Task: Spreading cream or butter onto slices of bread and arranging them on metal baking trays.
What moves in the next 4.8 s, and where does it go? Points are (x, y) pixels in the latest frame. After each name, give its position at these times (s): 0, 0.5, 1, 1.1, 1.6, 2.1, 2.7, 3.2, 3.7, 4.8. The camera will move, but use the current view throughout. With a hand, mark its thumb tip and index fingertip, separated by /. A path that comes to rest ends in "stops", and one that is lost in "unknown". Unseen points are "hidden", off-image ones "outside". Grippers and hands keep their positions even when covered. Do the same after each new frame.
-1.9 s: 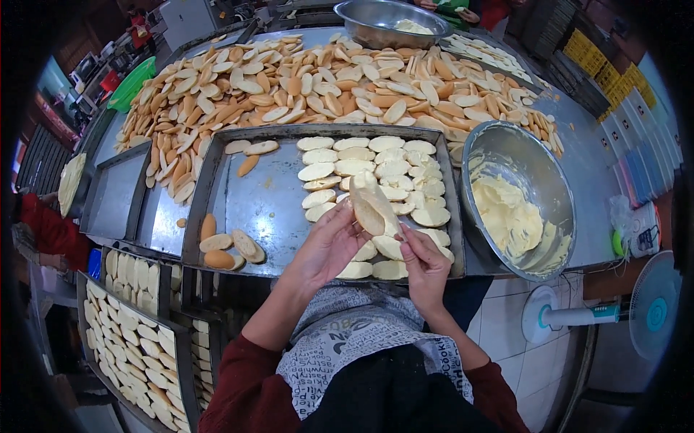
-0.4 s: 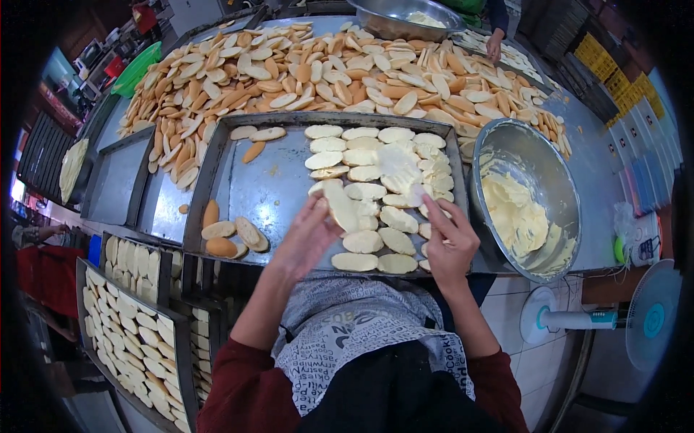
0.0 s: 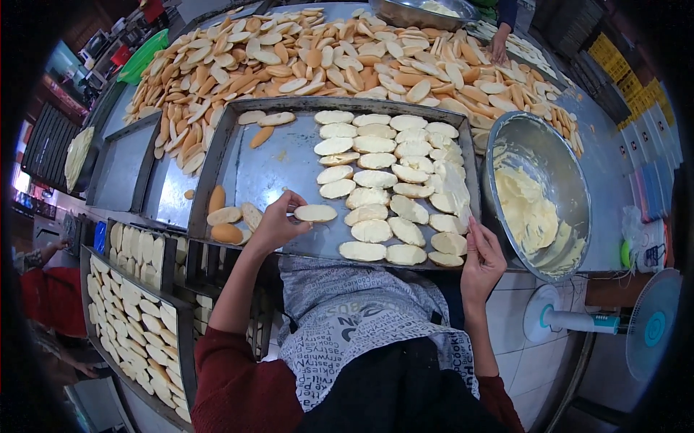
plastic spatula: (463, 206) (460, 208) (461, 204) (461, 205) (472, 204) (519, 199) (519, 219) (527, 212) (535, 240) (557, 269)
oval bread slice: (316, 213) (322, 210) (313, 246) stops
oval bread slice: (253, 216) (253, 216) (253, 216) (253, 216) (258, 219) (257, 212) (250, 180) (292, 179) (175, 179) (187, 171)
steel bowl of butter: (537, 196) (537, 196) (537, 196) (537, 196) (537, 196) (537, 196) (537, 196) (537, 196) (537, 196) (551, 212)
left hand: (311, 224)/(303, 206) (311, 220)/(313, 199) (295, 252)/(305, 233) (294, 251)/(305, 235) (263, 208)/(242, 196) (262, 213)/(246, 197) (256, 185)/(251, 174) (274, 171)/(291, 166) (175, 175)/(179, 178) (185, 175)/(191, 169)
right hand: (470, 234)/(474, 218) (470, 241)/(473, 224) (469, 238)/(472, 221) (470, 239)/(473, 222) (479, 238)/(483, 219) (519, 238)/(525, 220) (528, 226)/(523, 217) (542, 224)/(536, 217) (553, 249)/(555, 249) (591, 261)/(583, 262)

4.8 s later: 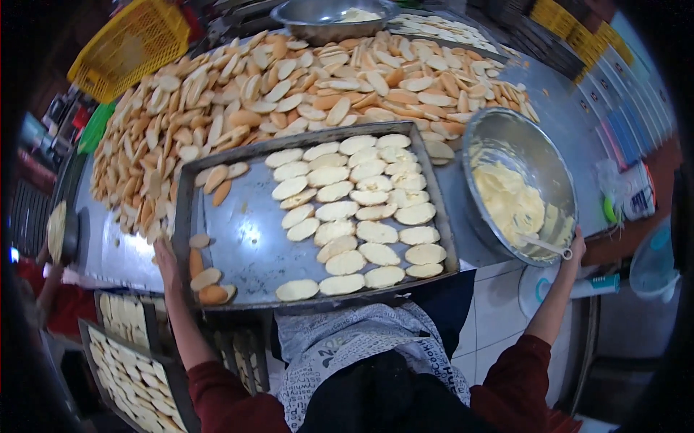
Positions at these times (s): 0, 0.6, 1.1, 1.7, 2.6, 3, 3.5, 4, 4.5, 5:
plastic spatula: (539, 244) (539, 244) (530, 239) (542, 242) (534, 224) (534, 206) (539, 200) (449, 188) (376, 206) (360, 221)
oval bread slice: (158, 240) (158, 239) (169, 280) (172, 296) (164, 316) (170, 327) (181, 311) (270, 215) (337, 212) (325, 215)
left hand: (157, 245)/(161, 238) (159, 239)/(163, 238) (168, 280)/(170, 275) (161, 298)/(159, 285) (160, 317)/(159, 305) (168, 328)/(169, 317) (174, 309)/(174, 298) (245, 218)/(266, 192) (310, 204)/(331, 192) (301, 206)/(325, 196)
right hand: (573, 221)/(566, 224) (581, 264)/(588, 253) (544, 235)/(545, 238) (579, 246)/(583, 242) (538, 235)/(539, 228) (547, 223)/(550, 220) (555, 219)/(555, 215) (471, 228)/(466, 214) (397, 241)/(390, 224) (396, 243)/(373, 221)

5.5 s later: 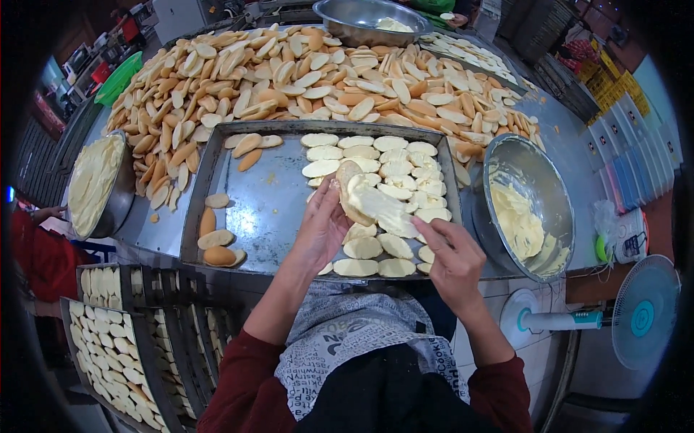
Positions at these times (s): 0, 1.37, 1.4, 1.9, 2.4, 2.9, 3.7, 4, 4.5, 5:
plastic spatula: (393, 214) (457, 212) (457, 212) (454, 209) (486, 203) (510, 227) (474, 196) (398, 213) (404, 224) (388, 225)
oval bread slice: (355, 192) (308, 242) stops
oval bread slice: (216, 239) (216, 239) (216, 239) (216, 239) (216, 232) (263, 208) (347, 201) (381, 215) (357, 202) (369, 220)
left hand: (329, 181)/(346, 171) (296, 249)/(293, 233) (297, 251)/(294, 235) (294, 251)/(295, 232) (211, 238)/(208, 228) (246, 204)/(259, 201) (329, 203)/(335, 186) (363, 211)/(373, 195) (345, 202)/(346, 182) (355, 219)/(354, 192)
right hand: (443, 248)/(420, 220) (465, 241)/(468, 222) (465, 241)/(467, 222) (461, 240)/(462, 222) (492, 237)/(496, 219) (517, 232)/(512, 225) (493, 234)/(489, 219) (429, 245)/(423, 225) (444, 259)/(430, 236) (425, 255)/(409, 232)

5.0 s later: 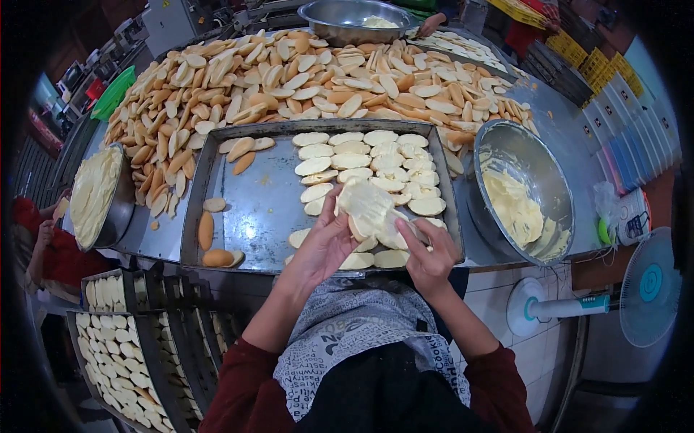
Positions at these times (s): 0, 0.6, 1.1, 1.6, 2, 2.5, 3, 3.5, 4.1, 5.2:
plastic spatula: (382, 218) (434, 204) (444, 214) (442, 214) (447, 214) (451, 209) (488, 198) (523, 193) (505, 190) (402, 176)
oval bread slice: (359, 211) (279, 211) (295, 218) (309, 222) stops
oval bread slice: (241, 148) (241, 148) (241, 148) (241, 148) (241, 148) (240, 146) (226, 168) (226, 162) (288, 180) (388, 176)
left hand: (345, 212)/(344, 186) (271, 212)/(263, 201) (291, 222)/(284, 210) (298, 234)/(294, 220) (270, 220)/(267, 210) (256, 154)/(259, 138) (215, 166)/(216, 156) (219, 160)/(226, 154) (274, 182)/(286, 169) (368, 173)/(371, 169)
right hand: (420, 245)/(400, 222) (450, 236)/(449, 216) (456, 242)/(456, 224) (454, 242)/(455, 224) (456, 243)/(458, 225) (462, 241)/(465, 223) (490, 230)/(494, 212) (530, 225)/(534, 211) (517, 205)/(513, 192) (433, 212)/(426, 187)

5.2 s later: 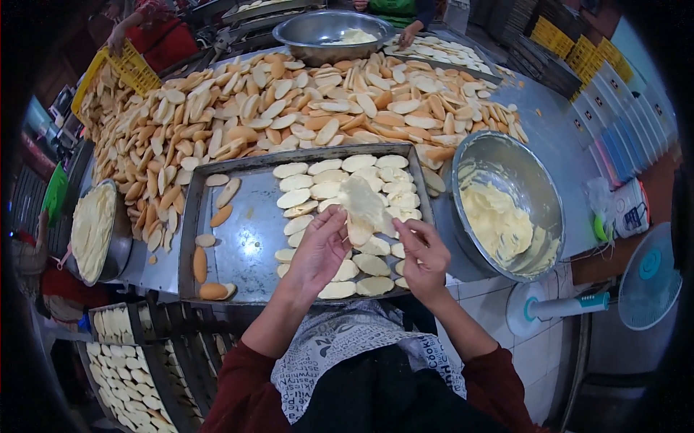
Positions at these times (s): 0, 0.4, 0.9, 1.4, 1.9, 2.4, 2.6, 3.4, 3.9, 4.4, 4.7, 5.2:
plastic spatula: (374, 210) (372, 220) (372, 235) (364, 186) (349, 209) (343, 196) (380, 191) (433, 203) stops
oval bread slice: (359, 213) (331, 206) (318, 202) (340, 221) (305, 227) (309, 233) (263, 228) (264, 196) (260, 180) stops
left hand: (340, 211)/(343, 206) (316, 204)/(325, 200) (306, 204)/(313, 201) (327, 220)/(331, 219) (298, 224)/(299, 226) (297, 230)/(299, 231) (255, 225)/(258, 225) (260, 213)/(246, 201) (250, 192)/(243, 184) (212, 195)/(202, 178) (200, 230)/(195, 219) (199, 221)/(192, 214)
right hand: (408, 242)/(398, 221) (418, 254)/(398, 230) (411, 266)/(393, 247) (393, 228)/(380, 204) (386, 248)/(370, 224) (375, 237)/(359, 215) (399, 231)/(392, 209) (439, 240)/(442, 221) stops

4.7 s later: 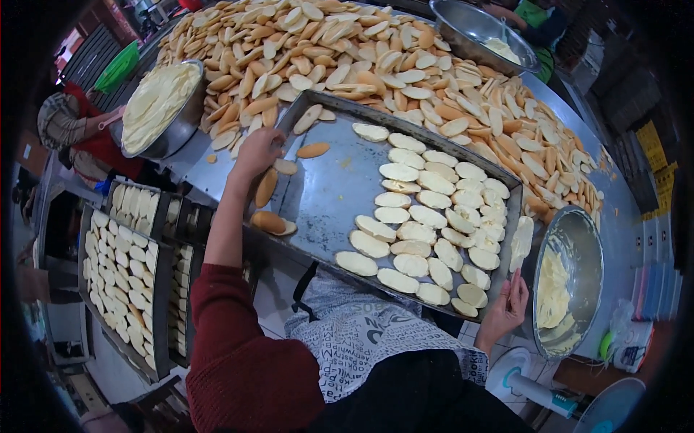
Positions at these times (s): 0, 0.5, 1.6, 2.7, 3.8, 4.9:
plastic spatula: (520, 247) (518, 245) (561, 279) (531, 301) (555, 300) (443, 218)
golden-crusted bread slice: (266, 187) (266, 187) (347, 135) (414, 203) (375, 185) (401, 179)
left hand: (281, 153)/(281, 140) (284, 144)/(281, 134) (341, 149)/(338, 141) (387, 203)/(390, 185) (372, 191)/(367, 170) (376, 182)/(394, 173)
right hand: (507, 283)/(519, 269) (507, 281)/(518, 267) (546, 304)/(554, 293) (541, 313)/(539, 304) (564, 309)/(561, 303) (476, 261)/(469, 237)

